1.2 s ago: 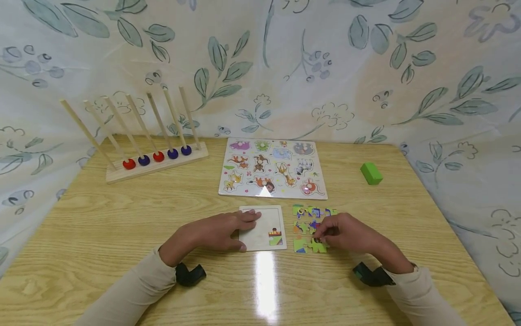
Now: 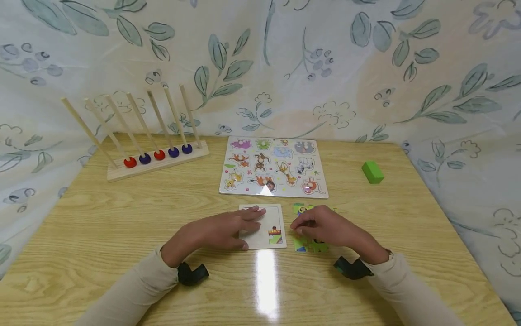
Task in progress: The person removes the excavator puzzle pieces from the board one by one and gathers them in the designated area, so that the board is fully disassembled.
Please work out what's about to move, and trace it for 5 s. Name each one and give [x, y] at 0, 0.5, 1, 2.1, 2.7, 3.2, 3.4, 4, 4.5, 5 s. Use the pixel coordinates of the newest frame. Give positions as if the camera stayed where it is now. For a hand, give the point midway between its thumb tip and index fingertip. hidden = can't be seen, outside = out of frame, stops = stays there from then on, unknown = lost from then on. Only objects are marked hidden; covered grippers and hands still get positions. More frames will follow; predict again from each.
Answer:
green and orange jigsaw corner piece: [275, 235] [275, 235] [275, 235] [273, 237] [274, 237] [284, 233] [292, 232] [310, 237] [326, 241] [335, 243]
right hand: [297, 233] [283, 234] [278, 232] [274, 231] [275, 233] [286, 228] [294, 228] [313, 231] [328, 234] [336, 237]

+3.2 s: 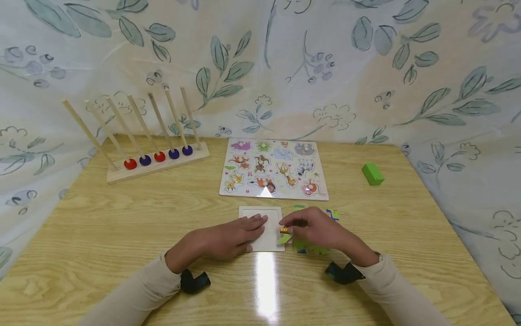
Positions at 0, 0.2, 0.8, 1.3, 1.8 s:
green and orange jigsaw corner piece: [284, 235] [292, 234] [310, 239] [327, 243] [336, 245]
right hand: [286, 230] [294, 229] [313, 233] [329, 236] [336, 239]

